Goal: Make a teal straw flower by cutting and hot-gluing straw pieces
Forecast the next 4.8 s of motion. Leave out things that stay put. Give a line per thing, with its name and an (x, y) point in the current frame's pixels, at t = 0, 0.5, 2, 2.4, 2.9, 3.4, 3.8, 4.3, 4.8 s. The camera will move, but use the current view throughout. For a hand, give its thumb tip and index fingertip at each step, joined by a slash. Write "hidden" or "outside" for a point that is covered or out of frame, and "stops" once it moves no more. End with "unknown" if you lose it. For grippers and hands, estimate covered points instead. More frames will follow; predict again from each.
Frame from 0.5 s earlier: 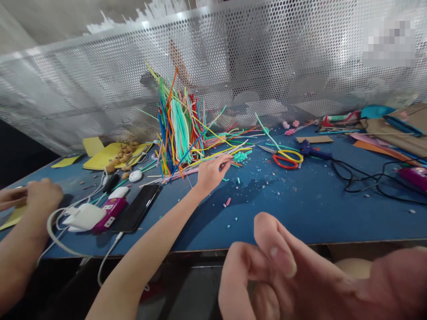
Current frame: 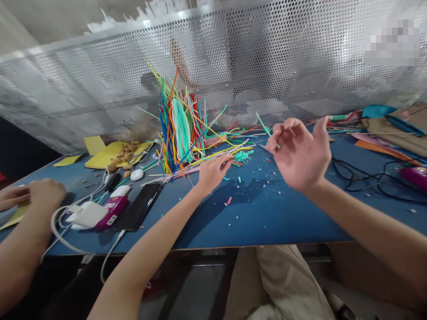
teal straw flower: (242, 156) (244, 160) (243, 171) (242, 171) (235, 157) (234, 159) (238, 169) stops
left hand: (233, 162)/(233, 159) (235, 165)/(236, 161) (244, 176)/(244, 164) (244, 175)/(244, 166) (230, 162)/(231, 152) (228, 163)/(228, 162) (232, 172)/(232, 171) (227, 163)/(227, 164) (232, 160)/(231, 161)
right hand: (331, 111)/(292, 133) (260, 161)/(257, 152) (252, 169)/(256, 175) (252, 170)/(256, 176) (252, 169)/(252, 171) (247, 182)/(246, 182) (256, 170)/(258, 172) (263, 167)/(259, 170) (262, 171)/(260, 173)

